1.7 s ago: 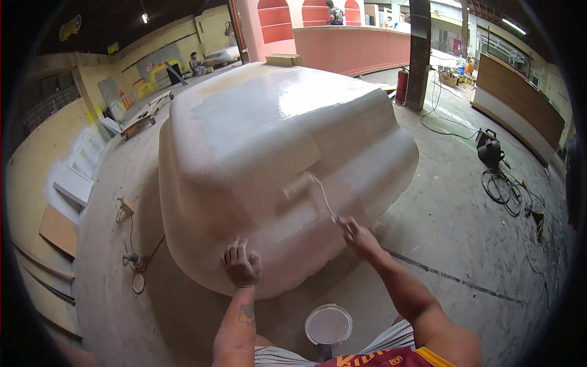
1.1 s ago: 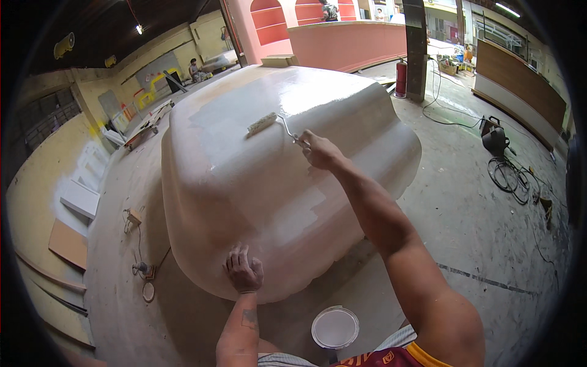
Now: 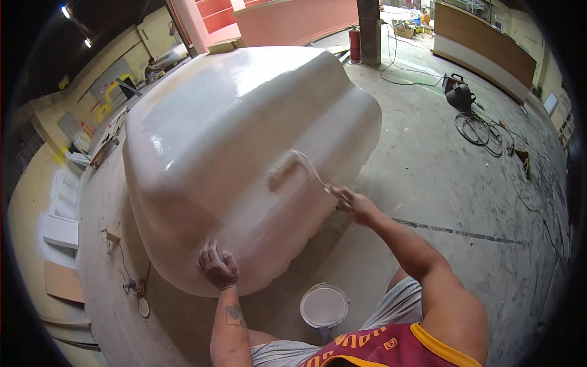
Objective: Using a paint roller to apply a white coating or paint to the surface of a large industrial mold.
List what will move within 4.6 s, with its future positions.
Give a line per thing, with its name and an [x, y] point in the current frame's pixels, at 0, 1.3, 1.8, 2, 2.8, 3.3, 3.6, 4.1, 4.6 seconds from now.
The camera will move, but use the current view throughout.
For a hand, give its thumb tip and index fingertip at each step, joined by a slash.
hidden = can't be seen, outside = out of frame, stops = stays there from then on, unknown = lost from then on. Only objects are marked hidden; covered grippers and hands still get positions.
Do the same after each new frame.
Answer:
small paint roller: [309, 165] [344, 183] [353, 200] [353, 200] [348, 175] [361, 197] [333, 159] [359, 194] [324, 197]
right hand: [342, 200]/[336, 186] [370, 220]/[366, 207] [377, 218]/[370, 210] [376, 213]/[368, 207] [378, 197]/[370, 189] [385, 227]/[381, 216] [365, 200]/[362, 186] [382, 214]/[375, 205] [356, 235]/[350, 217]

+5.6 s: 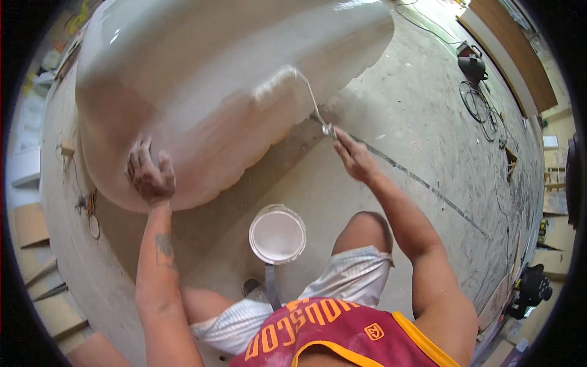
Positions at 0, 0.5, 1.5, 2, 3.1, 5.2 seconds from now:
small paint roller: [310, 92] [293, 70] [314, 136] [329, 131] [309, 139] [300, 122]
right hand: [334, 147]/[332, 127] [316, 125]/[314, 109] [328, 167]/[327, 161] [341, 163]/[340, 160] [332, 171]/[327, 162] [334, 183]/[331, 160]

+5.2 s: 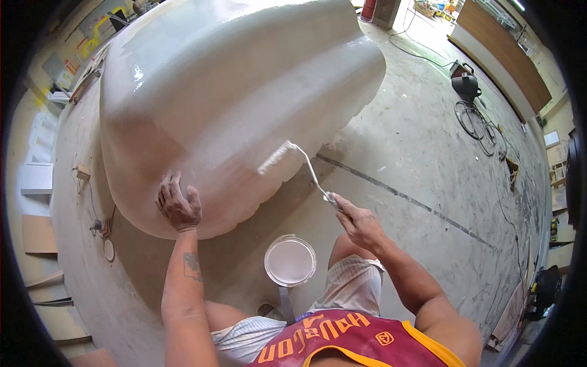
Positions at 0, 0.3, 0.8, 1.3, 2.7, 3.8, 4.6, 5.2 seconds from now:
small paint roller: [308, 161] [310, 168] [321, 165] [312, 180] [315, 252] [302, 264] [297, 261] [304, 262]
left hand: [190, 186]/[178, 173] [188, 185]/[176, 171] [184, 188]/[170, 175] [179, 190]/[165, 177] [168, 174]/[160, 164] [169, 178]/[159, 169] stops
right hand: [339, 213]/[336, 193] [336, 209]/[332, 191] [339, 204]/[337, 192] [330, 218]/[329, 210] [359, 272]/[351, 261] [319, 266]/[319, 263] [315, 265]/[320, 263] [319, 272]/[325, 270]

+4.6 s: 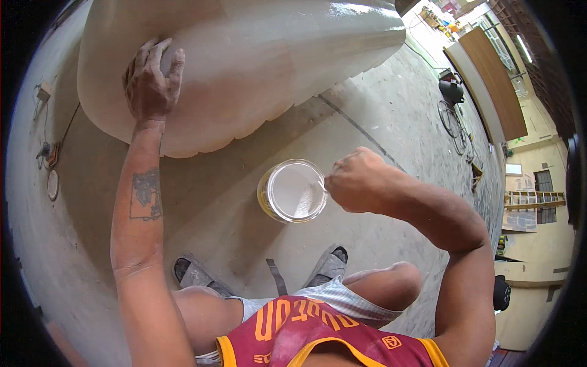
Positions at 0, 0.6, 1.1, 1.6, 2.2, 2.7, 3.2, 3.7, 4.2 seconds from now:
small paint roller: [317, 186] [321, 190] [339, 195] [325, 89] outside [239, 21] outside outside outside
left hand: [179, 52]/[167, 40] [180, 50]/[166, 39] [177, 52]/[164, 42] [171, 58]/[160, 49] [135, 63]/[122, 55] [137, 62]/[125, 56] [134, 64]/[127, 59] [134, 64]/[126, 60] [143, 64]/[131, 61]
right hand: [343, 190]/[344, 190] [342, 201]/[345, 202] [389, 218]/[381, 211] [364, 160]/[358, 153] [240, 60]/[245, 31] [253, 95]/[255, 64] outside [276, 48]/[274, 23] outside

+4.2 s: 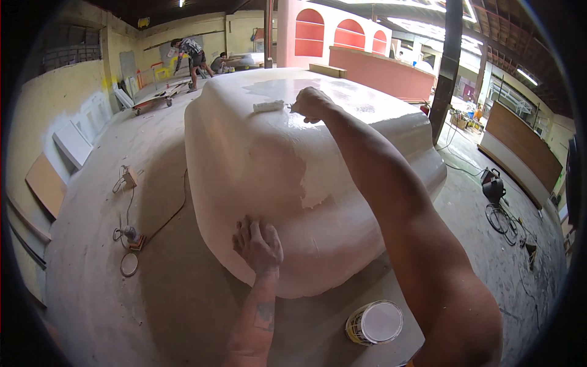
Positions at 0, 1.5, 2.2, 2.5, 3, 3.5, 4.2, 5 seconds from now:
small paint roller: [286, 107] [336, 137] [360, 225] [339, 217] [354, 213] [357, 216] [375, 223] [391, 250]
left hand: [270, 225]/[257, 218] [258, 226]/[247, 217] [258, 224]/[247, 216] [255, 225]/[246, 217] [256, 225]/[248, 217] [248, 229]/[242, 220] stops
right hand: [296, 106]/[303, 112] [351, 187]/[348, 165] [385, 281]/[380, 257] [362, 277]/[357, 253] [369, 275]/[370, 251] [375, 269]/[373, 249] [389, 274]/[388, 253] [409, 296]/[409, 277]

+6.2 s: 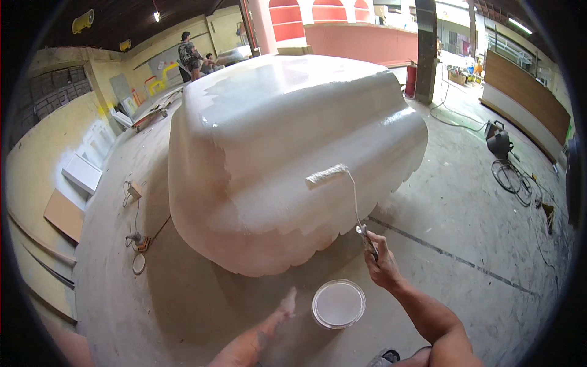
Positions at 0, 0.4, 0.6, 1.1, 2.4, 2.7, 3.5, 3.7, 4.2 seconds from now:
small paint roller: [354, 191] [370, 200] [381, 197] [380, 202] [351, 222] [284, 197] [330, 268] stops
open can of white paint: [338, 305] [338, 305] [344, 305] [341, 305] [286, 306] [217, 302] [203, 301] stops
left hand: [292, 290]/[294, 291] [315, 286]/[321, 294] [314, 291]/[321, 298] [328, 320]/[321, 329] [267, 280]/[268, 286] [203, 282]/[205, 286] [166, 266]/[164, 261] [181, 262]/[179, 252] [241, 334]/[241, 318]
right hand: [369, 254]/[371, 234] [380, 262]/[382, 243] [384, 255]/[386, 236] [385, 259]/[389, 238] [369, 277]/[370, 257] [306, 248]/[305, 228] [344, 302]/[345, 292] [343, 294]/[343, 284] [338, 294]/[338, 285]

